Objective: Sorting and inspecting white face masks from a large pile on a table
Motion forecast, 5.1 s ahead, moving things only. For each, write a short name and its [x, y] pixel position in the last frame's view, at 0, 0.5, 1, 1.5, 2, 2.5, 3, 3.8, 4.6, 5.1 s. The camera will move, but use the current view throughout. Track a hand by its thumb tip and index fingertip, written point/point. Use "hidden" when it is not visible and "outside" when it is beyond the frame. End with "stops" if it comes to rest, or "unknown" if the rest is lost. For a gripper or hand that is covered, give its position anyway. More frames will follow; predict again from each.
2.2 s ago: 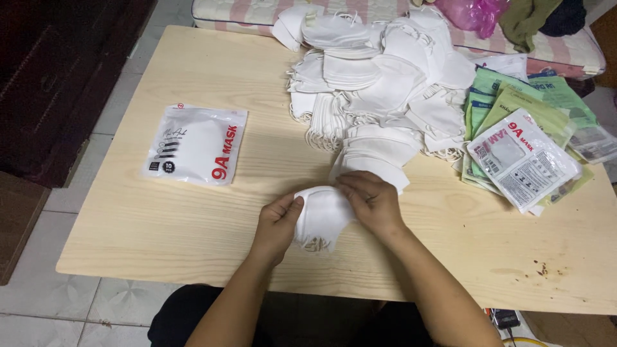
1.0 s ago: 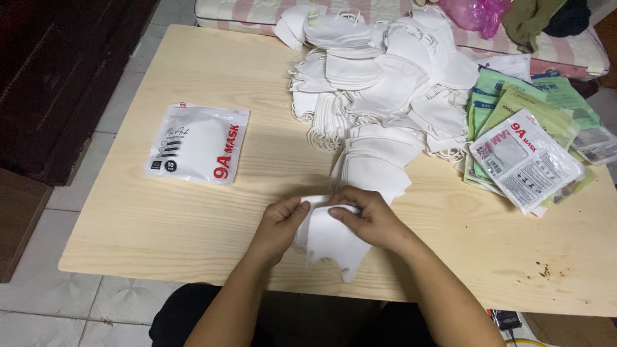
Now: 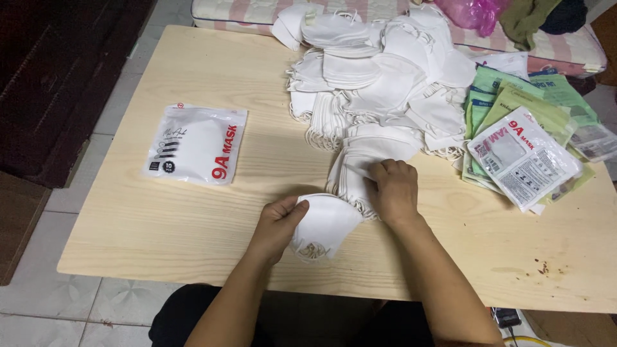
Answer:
stack of white face masks: [324, 225] [309, 217] [322, 224] [322, 225] [305, 217] [283, 240] [287, 232] [292, 228] [291, 225] [299, 239]
white face mask: [366, 181] [351, 215] [326, 223] [324, 223] [316, 218] [296, 242] hidden hidden hidden hidden
white face mask: hidden hidden [368, 176] [368, 176] [368, 176] [360, 196] [343, 239] [335, 241] [330, 239] [313, 241]
white face mask: hidden hidden hidden hidden hidden hidden [376, 189] [376, 189] [376, 189] [361, 207]
left hand: [308, 203]/[313, 197] [296, 196]/[303, 186] [309, 203]/[314, 194] [310, 206]/[314, 197] [285, 208]/[284, 195] [258, 232]/[258, 217] [267, 209]/[271, 200] [278, 197]/[283, 189] [282, 200]/[283, 189] [284, 217]/[289, 208]
right hand: [368, 181]/[371, 173] [349, 199]/[354, 187] [325, 203]/[329, 198] [370, 183]/[375, 163] [346, 160]/[348, 157] [327, 173]/[325, 168] [297, 206]/[299, 200] [301, 210]/[307, 206] [293, 201]/[297, 194] [355, 209]/[365, 191]

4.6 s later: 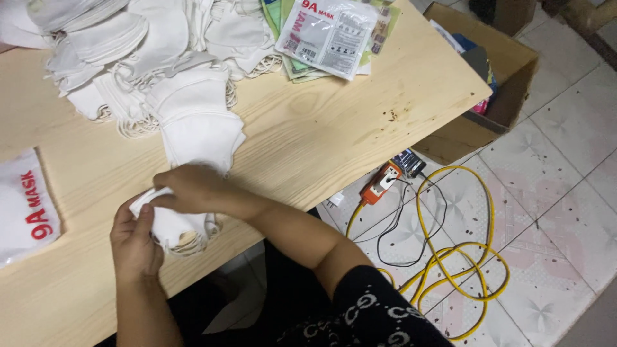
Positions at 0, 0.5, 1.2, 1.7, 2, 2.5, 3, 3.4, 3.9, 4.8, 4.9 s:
stack of white face masks: [175, 224] [204, 228] [198, 226] [205, 213] [192, 213] [191, 207] [170, 204] [181, 202] [189, 205] [199, 202] [200, 202]
white face mask: [202, 141] [224, 164] [208, 162] [176, 208] [166, 193] [157, 206] [122, 205] hidden hidden hidden hidden
white face mask: hidden hidden hidden hidden hidden [158, 137] [158, 137] [178, 138] [175, 201] [185, 198] [186, 199]
left hand: [147, 208]/[144, 197] [173, 220]/[173, 208] [180, 215]/[182, 207] [155, 199]/[180, 194] [157, 198]/[173, 195] [158, 201]/[167, 196] [137, 201]/[138, 196] [142, 203]/[150, 189] [158, 202]/[164, 189] [160, 205]/[167, 194] [161, 203]/[169, 193]
right hand: [153, 202]/[160, 192] [237, 166]/[236, 144] [235, 143]/[235, 129] [208, 176]/[205, 165] [199, 157]/[196, 148] [183, 179]/[178, 171] [210, 136]/[207, 116] [204, 115]/[204, 106] [177, 185]/[175, 178] [198, 114]/[203, 104] [195, 119]/[198, 98]

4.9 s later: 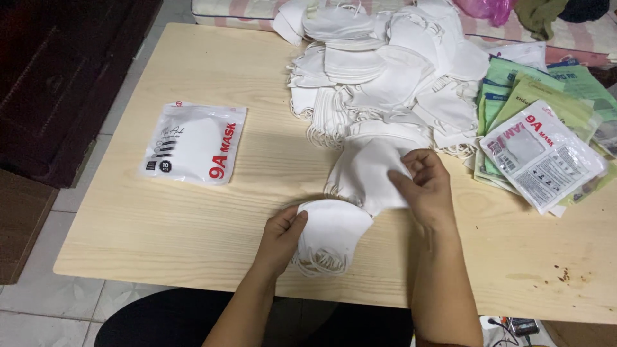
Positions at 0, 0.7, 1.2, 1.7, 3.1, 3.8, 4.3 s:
white face mask: [380, 175] [332, 229] [332, 229] [331, 229] hidden hidden hidden
white face mask: hidden [369, 172] [369, 172] [371, 175] [339, 231] hidden hidden
white face mask: hidden hidden hidden hidden [364, 180] [336, 232] [336, 231]
right hand: [389, 173]/[405, 159] [351, 196]/[352, 178] [381, 177]/[386, 168] [397, 164]/[401, 162] [376, 179]/[381, 172] [342, 210]/[344, 201] [375, 181]/[383, 166]

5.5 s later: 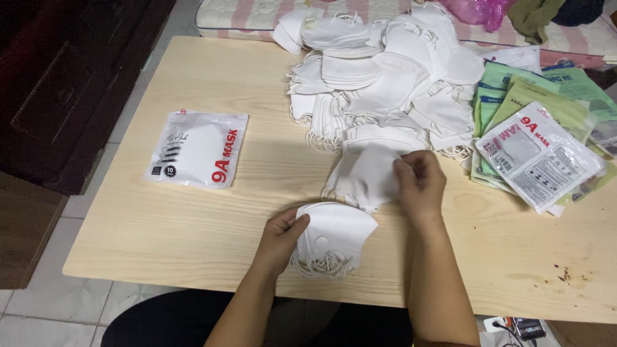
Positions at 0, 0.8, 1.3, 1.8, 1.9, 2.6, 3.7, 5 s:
stack of white face masks: [332, 235] [333, 234] [334, 235] [331, 232] [331, 233] [336, 232] stops
white face mask: [373, 175] [337, 231] [338, 231] hidden hidden hidden hidden hidden
white face mask: hidden [357, 180] [357, 180] [381, 182] [372, 196] [340, 227] hidden hidden
white face mask: hidden hidden hidden hidden hidden [358, 179] [345, 210] hidden
white face mask: hidden hidden hidden hidden hidden hidden [363, 160] [346, 214]
left hand: [309, 215]/[313, 206] [313, 215]/[312, 203] [312, 216]/[311, 204] [307, 217]/[304, 200] [308, 216]/[304, 196] [308, 216]/[309, 211] [315, 188]/[325, 179] [306, 191]/[313, 184]
right hand: [400, 162]/[406, 160] [361, 180]/[359, 174] [373, 179]/[379, 171] [397, 171]/[405, 161] [381, 184]/[384, 167] [367, 175]/[377, 157] [352, 188]/[356, 179] [359, 193]/[362, 182]

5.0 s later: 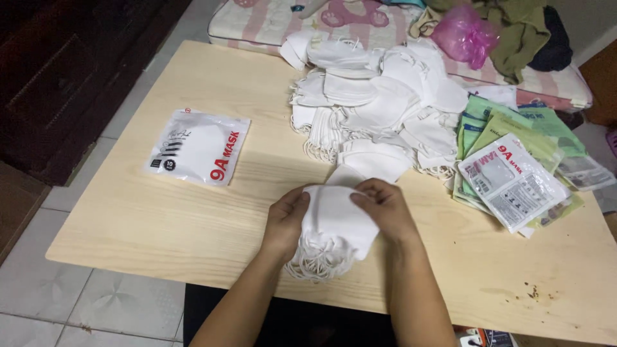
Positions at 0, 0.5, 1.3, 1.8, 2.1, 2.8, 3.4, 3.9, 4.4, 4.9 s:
stack of white face masks: [330, 231] [328, 228] [320, 230] [321, 228] [251, 204] [320, 228] [320, 236] [323, 236] [322, 236] [313, 236]
white face mask: [349, 176] [349, 176] [349, 217] [324, 215] hidden hidden hidden hidden hidden hidden
bunch of white face masks: hidden hidden hidden hidden [315, 237] [359, 178] [360, 166] stops
white face mask: hidden hidden hidden hidden hidden [369, 184] [334, 239] [328, 235] [327, 236] hidden
white face mask: hidden hidden hidden hidden hidden hidden [372, 185] [372, 185] [369, 189] [339, 224]
left hand: [304, 193]/[311, 187] [309, 196]/[314, 186] [295, 198]/[305, 192] [299, 200]/[301, 193] [233, 190]/[238, 177] [298, 205]/[303, 193] [301, 213]/[309, 203] [303, 215]/[308, 202] [303, 214]/[308, 202] [299, 212]/[304, 201]
right hand: [353, 200]/[356, 190] [361, 183]/[359, 181] [358, 194]/[359, 186] [348, 186]/[343, 185] [307, 237]/[319, 197] [371, 181]/[378, 161] [327, 217]/[330, 207] [371, 186]/[383, 175] [374, 192]/[387, 181] [346, 217]/[352, 192]

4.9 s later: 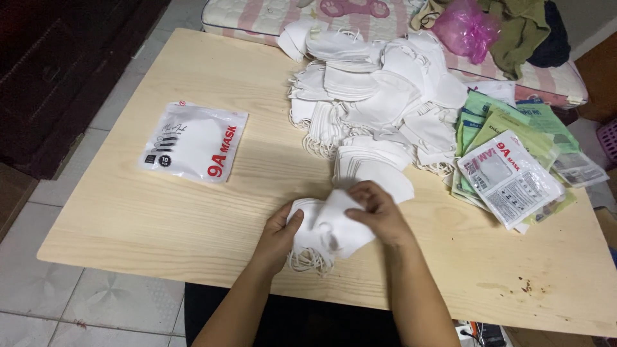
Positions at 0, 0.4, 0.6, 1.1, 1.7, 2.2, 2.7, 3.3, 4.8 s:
stack of white face masks: [312, 232] [316, 234] [317, 234] [321, 234] [332, 210] [317, 207] [327, 215] [324, 220] [333, 218]
white face mask: [342, 224] [321, 233] [322, 236] [327, 232] [338, 207] hidden hidden hidden hidden
white face mask: [386, 179] [386, 179] [386, 179] [386, 179] [378, 183] [363, 205] [336, 213] [341, 209] [340, 216]
left hand: [299, 208]/[303, 197] [297, 207]/[306, 199] [297, 207]/[307, 200] [302, 212]/[308, 204] [316, 188]/[321, 179] [310, 188]/[315, 178] [311, 187]/[320, 183] [315, 190]/[323, 188] [316, 195]/[328, 192]
right hand: [346, 213]/[352, 188] [321, 227]/[324, 194] [322, 231]/[322, 196] [360, 189]/[363, 176] [394, 180]/[402, 180] [382, 187]/[393, 178] [349, 198]/[351, 190] [357, 195]/[364, 191] [408, 180]/[414, 177]

